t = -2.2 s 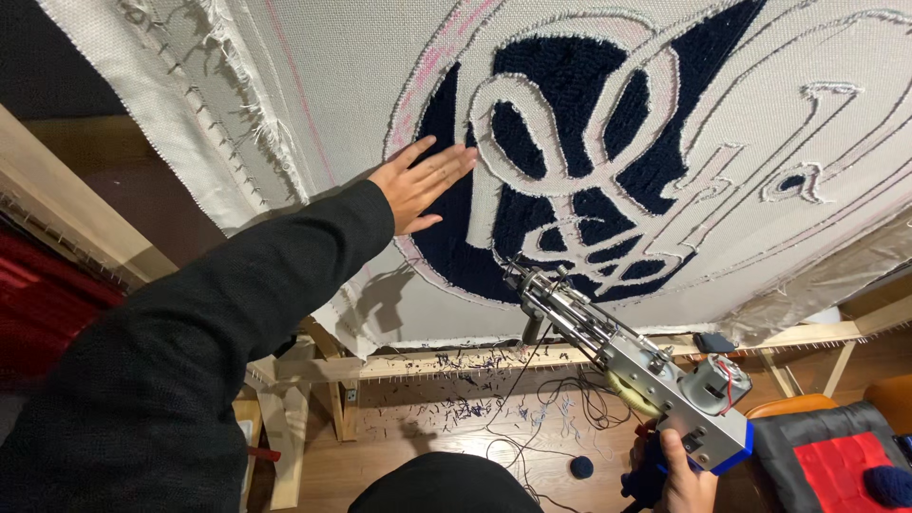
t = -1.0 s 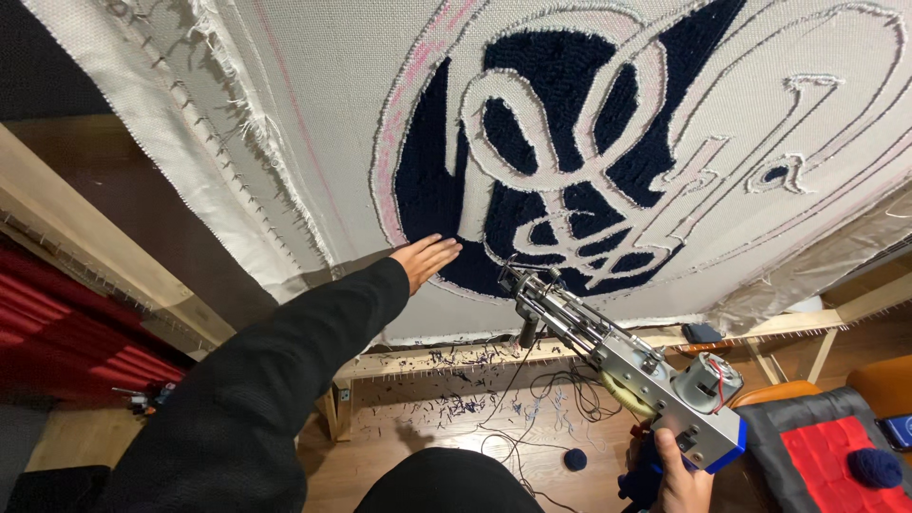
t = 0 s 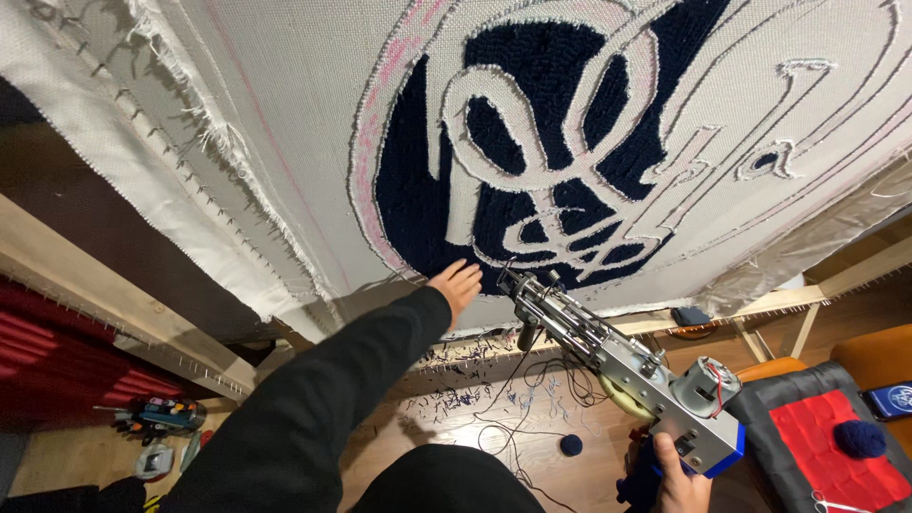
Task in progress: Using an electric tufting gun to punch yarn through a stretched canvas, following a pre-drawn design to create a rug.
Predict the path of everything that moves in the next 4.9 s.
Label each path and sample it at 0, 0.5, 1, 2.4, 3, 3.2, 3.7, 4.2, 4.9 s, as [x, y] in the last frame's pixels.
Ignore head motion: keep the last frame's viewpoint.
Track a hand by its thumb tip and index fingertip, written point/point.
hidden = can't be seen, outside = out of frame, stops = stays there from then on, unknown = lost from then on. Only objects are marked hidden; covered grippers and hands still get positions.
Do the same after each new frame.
electric tufting gun: [638, 376] [613, 368] [611, 373] [561, 397] [457, 379] [440, 374] [405, 387] [425, 387] [494, 342]
left hand: [460, 334]/[484, 289] [517, 351]/[506, 346] [523, 353]/[531, 359] [482, 373]/[472, 377] [385, 344]/[385, 336] [378, 340]/[389, 338] [318, 339]/[358, 341] [357, 357]/[348, 341] [395, 353]/[396, 352]
right hand: [659, 438]/[653, 438] [632, 424]/[629, 428] [629, 436]/[634, 431] [577, 483]/[587, 462] [536, 441]/[524, 363] [503, 321]/[512, 274] [456, 254]/[453, 213] [444, 319]/[451, 294] [525, 415]/[527, 409]

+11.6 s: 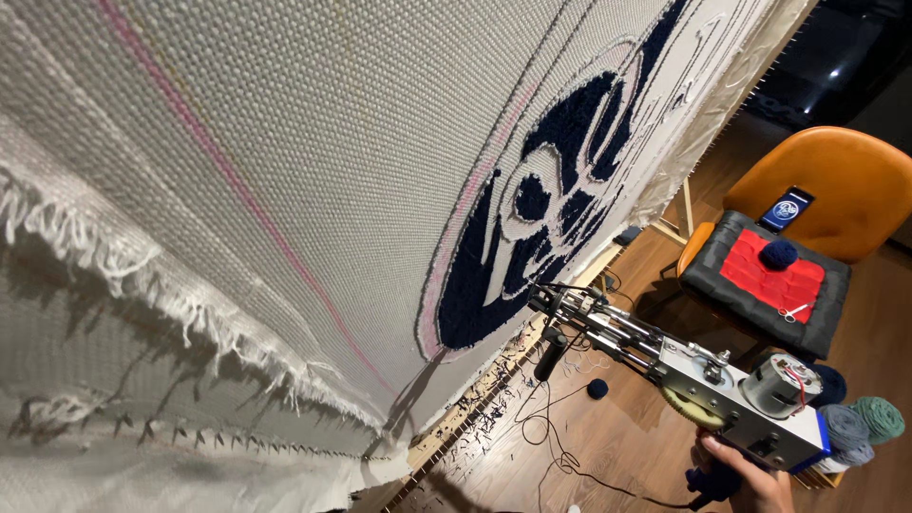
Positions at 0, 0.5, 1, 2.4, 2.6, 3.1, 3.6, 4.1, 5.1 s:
electric tufting gun: [690, 376] [689, 348] [672, 305] [632, 325] [630, 343] [613, 356] [600, 361] [596, 364] [595, 370]
right hand: [710, 447]/[710, 443] [719, 408]/[725, 414] [714, 354]/[718, 352] [678, 382]/[679, 373] [681, 402]/[669, 380] [656, 410]/[657, 401] [642, 424]/[634, 410] [638, 420]/[632, 402] [640, 430]/[634, 412]

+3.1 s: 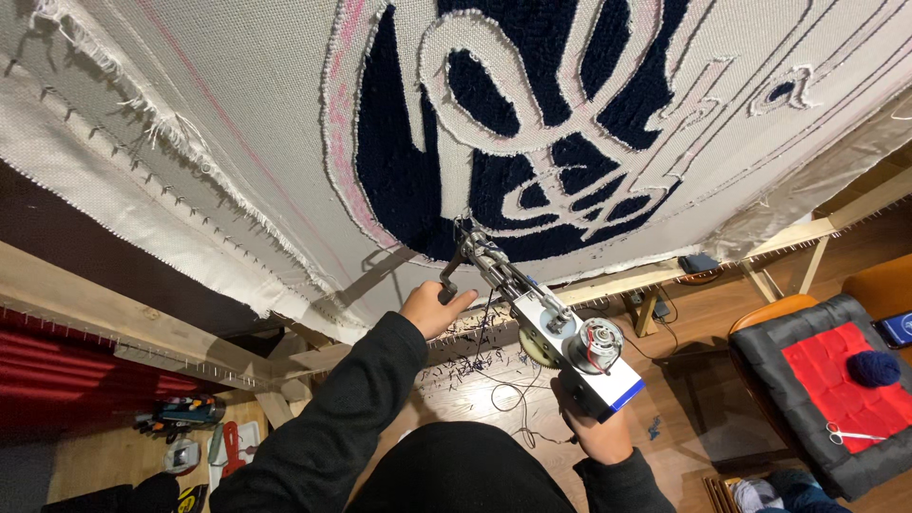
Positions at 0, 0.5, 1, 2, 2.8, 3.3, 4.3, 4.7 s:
electric tufting gun: [547, 322] [535, 323] [527, 321] [522, 325] [495, 303] [503, 295] [506, 291] [510, 290]
left hand: [475, 300]/[439, 314] [463, 295]/[424, 310] [458, 292]/[418, 307] [454, 296]/[413, 309] [433, 267]/[390, 275] [429, 259]/[397, 272] [411, 257]/[395, 269] [412, 253]/[394, 267]
right hand: [559, 392]/[565, 385] [542, 400]/[544, 385] [535, 390]/[539, 371] [531, 399]/[536, 381] [494, 384]/[504, 358] [498, 368]/[508, 361] [505, 375]/[517, 349] [506, 372]/[516, 350]

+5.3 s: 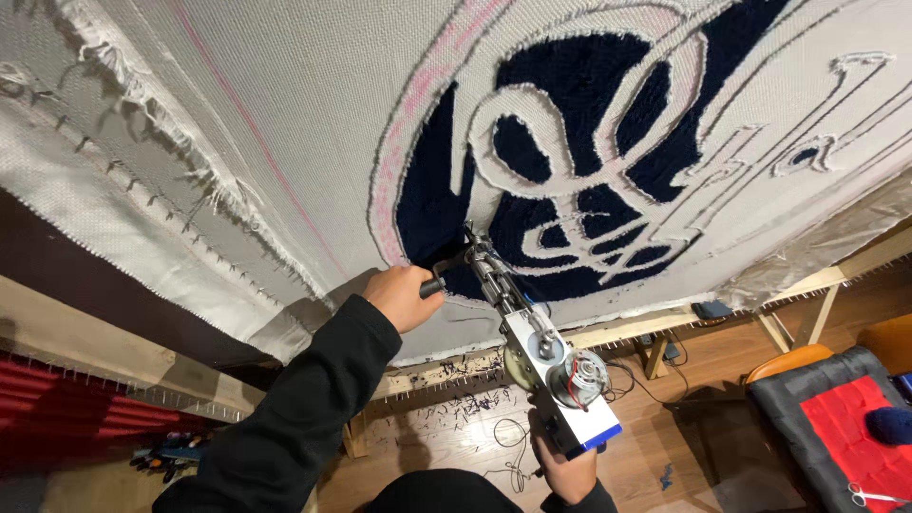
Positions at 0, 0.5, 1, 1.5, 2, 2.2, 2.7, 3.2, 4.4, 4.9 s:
electric tufting gun: [539, 345] [543, 344] [549, 341] [552, 340] [537, 335] [546, 329] [554, 326] [563, 324] [572, 316] [580, 305]
left hand: [439, 299]/[421, 309] [439, 297]/[422, 311] [441, 294]/[426, 308] [439, 293]/[424, 305] [437, 289]/[420, 301] [438, 287]/[420, 299] [441, 290]/[423, 302] [444, 288]/[426, 302] [449, 286]/[431, 300] [451, 283]/[433, 299]
right hand: [534, 429]/[547, 403] [537, 427]/[552, 402] [545, 425]/[557, 399] [550, 424]/[558, 399] [548, 419]/[553, 393] [551, 409]/[561, 392] [556, 411]/[560, 402] [553, 404]/[561, 427] [578, 404]/[575, 389] [587, 398]/[583, 388]

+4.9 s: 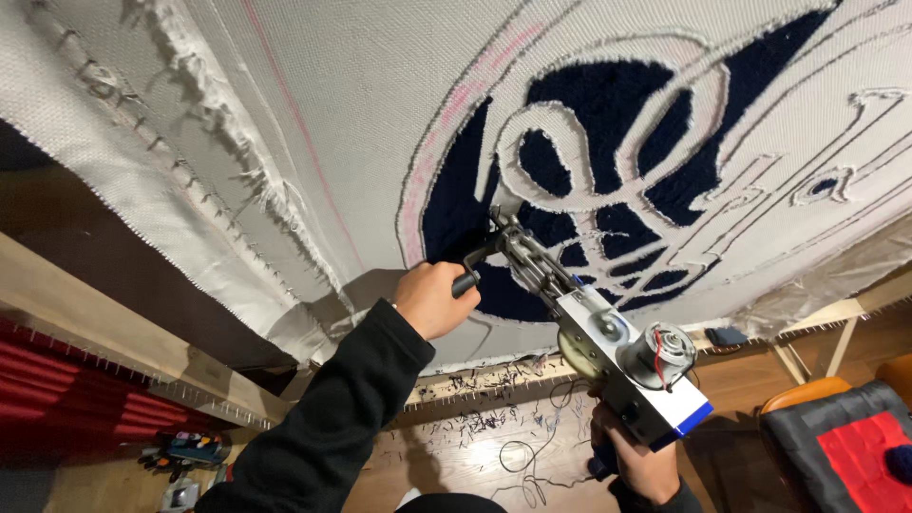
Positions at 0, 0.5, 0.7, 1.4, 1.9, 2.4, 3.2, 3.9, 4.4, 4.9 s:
electric tufting gun: [596, 326] [596, 320] [595, 314] [594, 302] [600, 300] [613, 297] [652, 323] [650, 381] [626, 383] [596, 379]
left hand: [469, 298]/[451, 313] [468, 290]/[448, 304] [468, 287]/[450, 301] [470, 285]/[446, 297] [470, 277]/[446, 290] [472, 270]/[449, 285] [571, 310]/[569, 293] [565, 372]/[576, 375] [554, 373]/[553, 369] [535, 363]/[520, 358]
right hand: [599, 421]/[595, 410] [603, 415]/[610, 423] [602, 414]/[607, 397] [607, 400]/[612, 378] [612, 396]/[615, 370] [622, 387]/[624, 376] [679, 437]/[662, 421] [671, 479]/[673, 452] [646, 473]/[653, 446] [616, 464]/[622, 449]

